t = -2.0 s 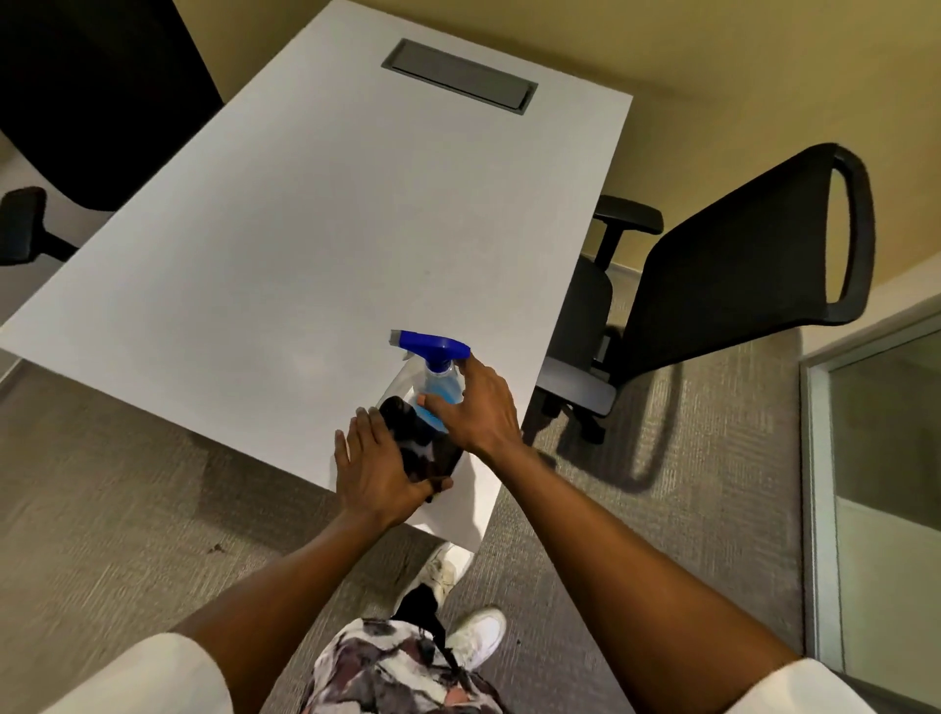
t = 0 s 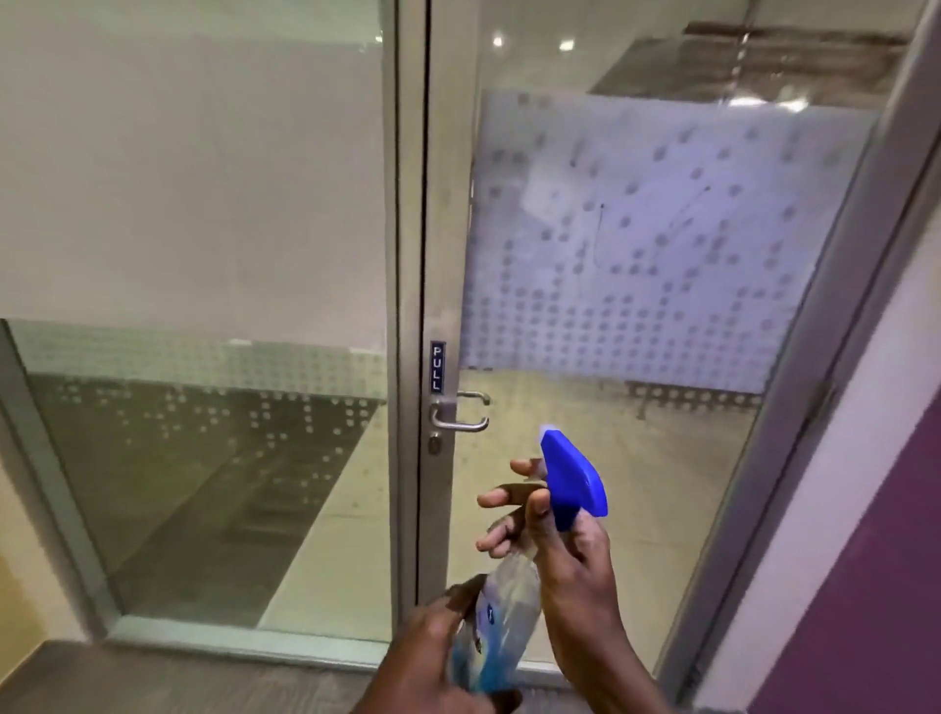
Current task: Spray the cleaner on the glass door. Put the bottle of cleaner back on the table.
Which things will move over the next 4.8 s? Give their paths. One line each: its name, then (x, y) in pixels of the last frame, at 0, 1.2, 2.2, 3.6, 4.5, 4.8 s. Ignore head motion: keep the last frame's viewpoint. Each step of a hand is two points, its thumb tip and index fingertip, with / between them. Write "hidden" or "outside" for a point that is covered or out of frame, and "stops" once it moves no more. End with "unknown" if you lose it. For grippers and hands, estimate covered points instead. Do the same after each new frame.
clear spray bottle with blue trigger head: (520, 574) (595, 284) (771, 283) (483, 489) outside outside
left hand: (526, 654)/(514, 577) (587, 342)/(586, 304) (760, 338)/(754, 318) (517, 540)/(448, 502) outside outside
right hand: (532, 490)/(512, 466) (617, 193)/(610, 219) (827, 192)/(802, 214) (469, 470)/(472, 475) outside outside

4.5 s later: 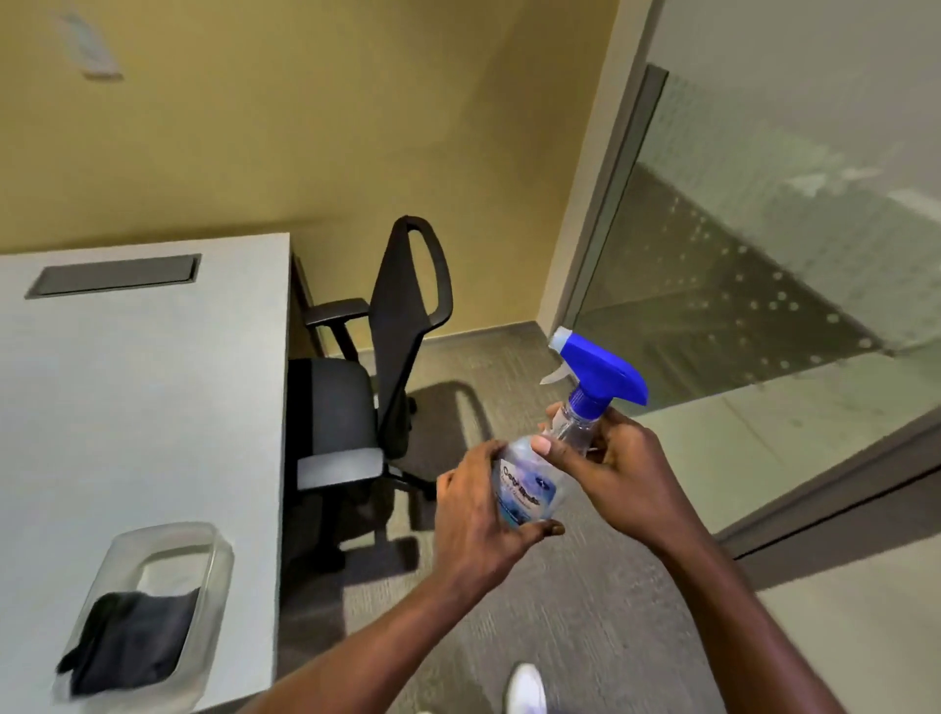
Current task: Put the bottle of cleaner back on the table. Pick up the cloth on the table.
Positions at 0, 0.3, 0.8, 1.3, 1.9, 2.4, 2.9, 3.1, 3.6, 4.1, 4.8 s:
clear spray bottle with blue trigger head: (547, 453) (460, 437) (303, 468) (165, 450) (163, 474) stops
dark grey and yellow folded cloth: (132, 640) (132, 640) (132, 640) (132, 640) (132, 640) (132, 640) (132, 640) (122, 647) (124, 644) (118, 622) (196, 553)
left hand: (570, 527)/(508, 447) (487, 481)/(424, 440) (344, 510)/(261, 492) (178, 609)/(33, 638) (169, 635)/(36, 659) (169, 645)/(34, 656) (72, 675)/(41, 681) (60, 705)/(62, 688) (70, 704)/(72, 689) (77, 693)/(63, 689) (151, 529)/(173, 517)
right hand: (537, 441)/(550, 422) (442, 432)/(457, 412) (275, 481)/(301, 463) (138, 464)/(167, 441) (137, 489)/(162, 463) (168, 507)/(192, 457) (145, 601)/(153, 574) (153, 612)/(167, 586) (162, 611)/(171, 589) (136, 607)/(138, 593) (227, 527)/(214, 515)

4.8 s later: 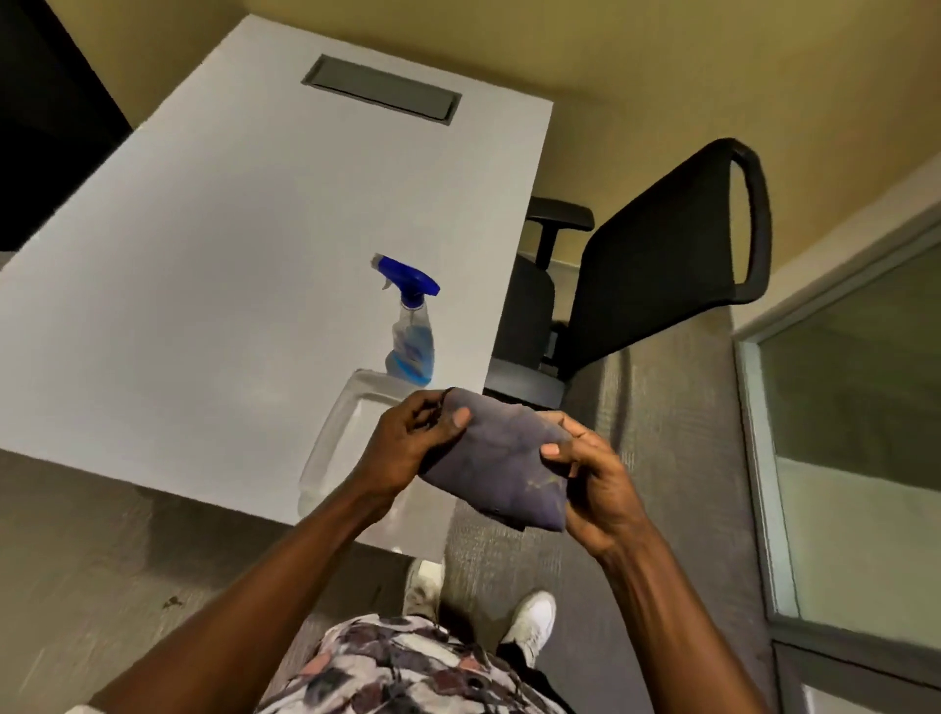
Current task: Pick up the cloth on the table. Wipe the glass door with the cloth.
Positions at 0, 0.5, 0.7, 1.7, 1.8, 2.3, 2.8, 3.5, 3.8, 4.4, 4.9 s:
dark grey and yellow folded cloth: (497, 459) (770, 598) outside outside outside outside hidden hidden hidden hidden hidden
left hand: (460, 411)/(457, 397) (703, 525)/(723, 505) (856, 623)/(834, 583) outside outside outside unknown
right hand: (539, 453)/(519, 428) (856, 650)/(856, 639) outside outside outside outside unknown

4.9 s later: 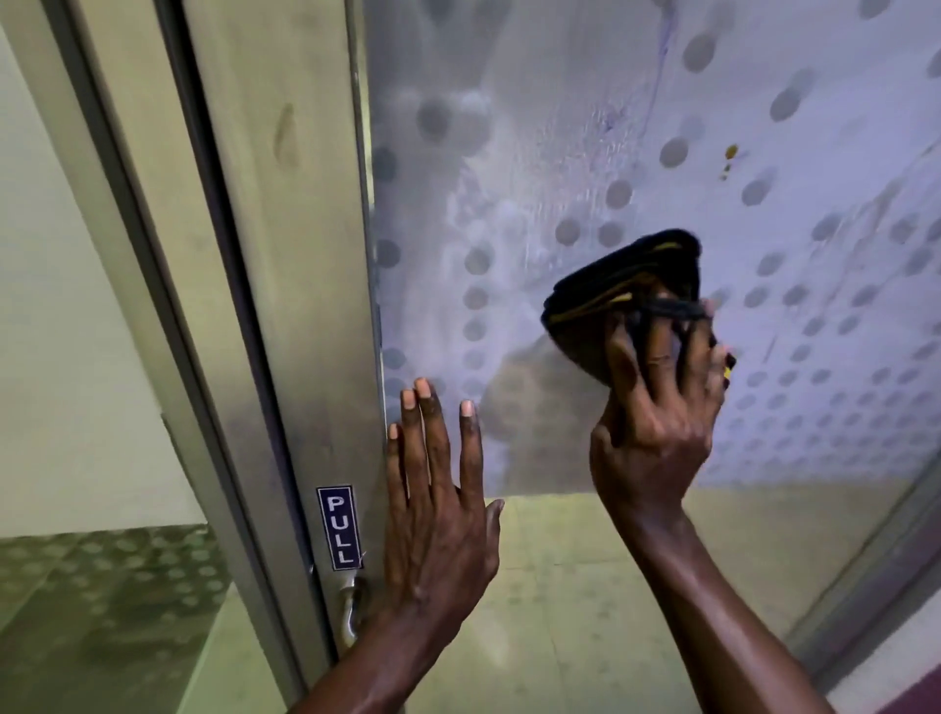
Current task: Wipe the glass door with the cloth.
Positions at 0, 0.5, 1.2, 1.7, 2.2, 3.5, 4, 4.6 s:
dark grey and yellow folded cloth: (637, 314) (609, 343) (483, 278) (506, 291) (574, 297) (859, 234) (917, 249) outside
left hand: (498, 495)/(454, 399) (487, 484)/(429, 408) (433, 476)/(390, 401) (417, 487)/(387, 408) (450, 492)/(398, 409) (611, 459)/(564, 370) (671, 445)/(654, 351) (719, 451)/(717, 355)
right hand: (650, 408)/(628, 315) (629, 418)/(593, 342) (495, 343)/(459, 265) (527, 360)/(480, 295) (599, 364)/(556, 304) (817, 340)/(829, 241) (875, 348)/(885, 265) (923, 329)/outside

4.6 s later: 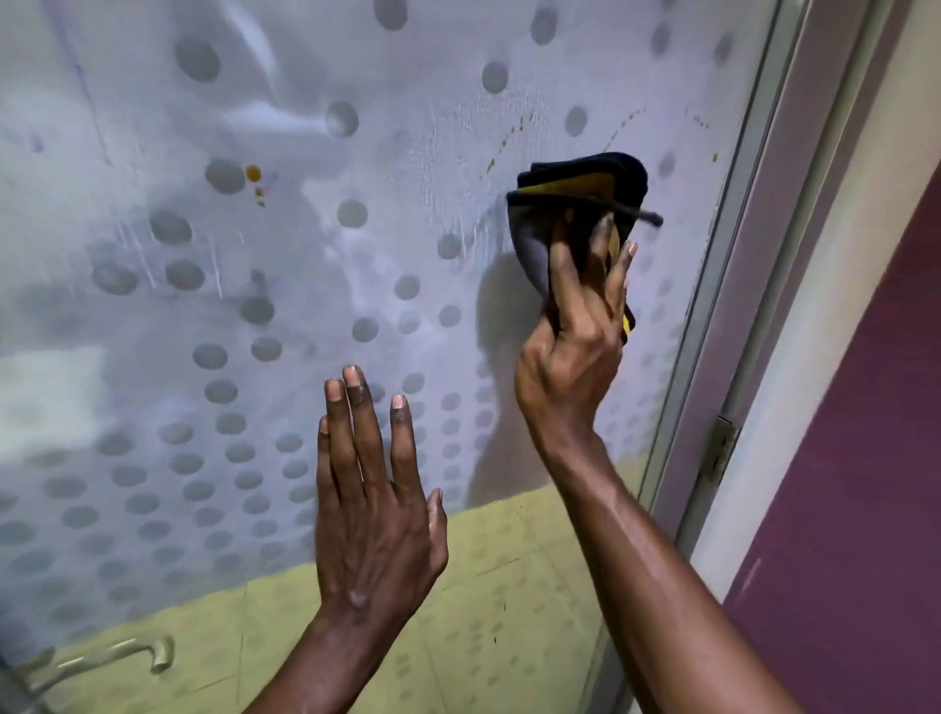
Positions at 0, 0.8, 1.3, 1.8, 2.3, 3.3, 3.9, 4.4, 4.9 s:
dark grey and yellow folded cloth: (576, 236) (529, 339) (582, 327) (644, 291) (723, 187) (686, 162) (662, 135) (586, 180) (510, 215)
left hand: (429, 485)/(378, 390) (464, 469)/(417, 378) (536, 437)/(503, 355) (559, 426)/(515, 351) (554, 427)/(517, 349) (508, 423)/(436, 342) (433, 431)/(332, 355) (418, 438)/(311, 367) (362, 440)/(229, 368)
right hand: (565, 333)/(564, 253) (541, 417)/(516, 342) (607, 390)/(576, 318) (654, 349)/(637, 293) (698, 269)/(708, 203) (681, 255)/(676, 173) (653, 240)/(646, 153) (600, 275)/(568, 181) (551, 299)/(501, 216)

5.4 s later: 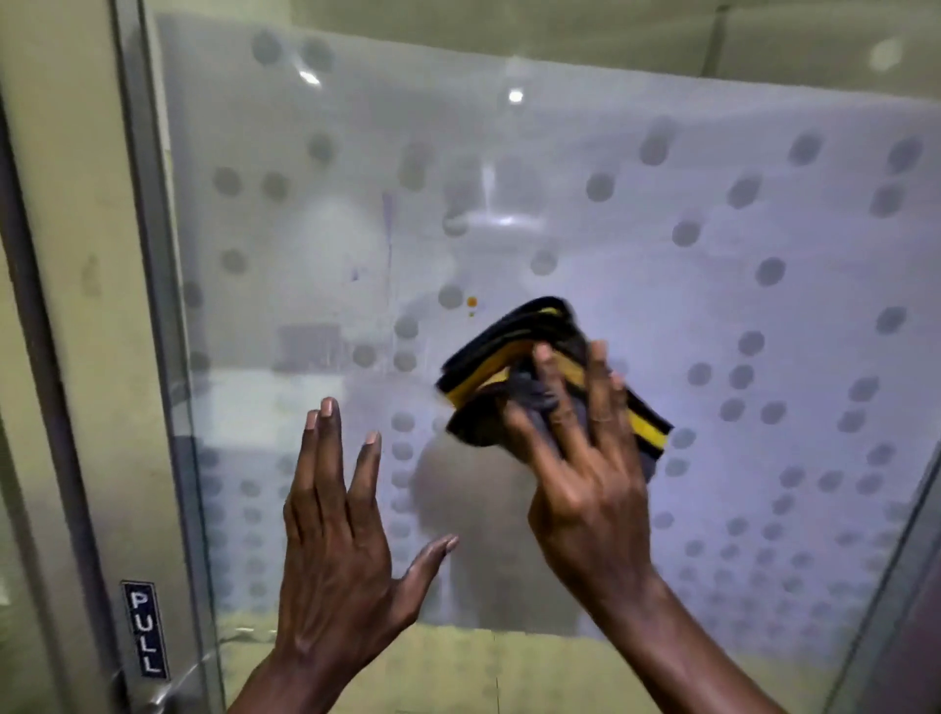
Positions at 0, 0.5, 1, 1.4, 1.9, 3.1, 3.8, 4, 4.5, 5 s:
dark grey and yellow folded cloth: (547, 392) (510, 351) (443, 326) (408, 155) (366, 159) (365, 434) (600, 175) (737, 203) (702, 226) (742, 231)
left hand: (450, 525)/(361, 424) (405, 522)/(318, 423) (367, 519)/(281, 424) (337, 529)/(255, 427) (308, 539)/(226, 436) (337, 536)/(247, 440) (446, 539)/(387, 453) (495, 547)/(440, 453) (530, 538)/(478, 441) (580, 535)/(531, 440)
right hand: (588, 454)/(530, 385) (543, 412)/(490, 349) (475, 388)/(419, 329) (430, 269)/(386, 165) (392, 281)/(351, 163) (388, 482)/(345, 423) (632, 278)/(586, 175) (716, 317)/(720, 213) (742, 308)/(698, 229) (727, 340)/(719, 228)

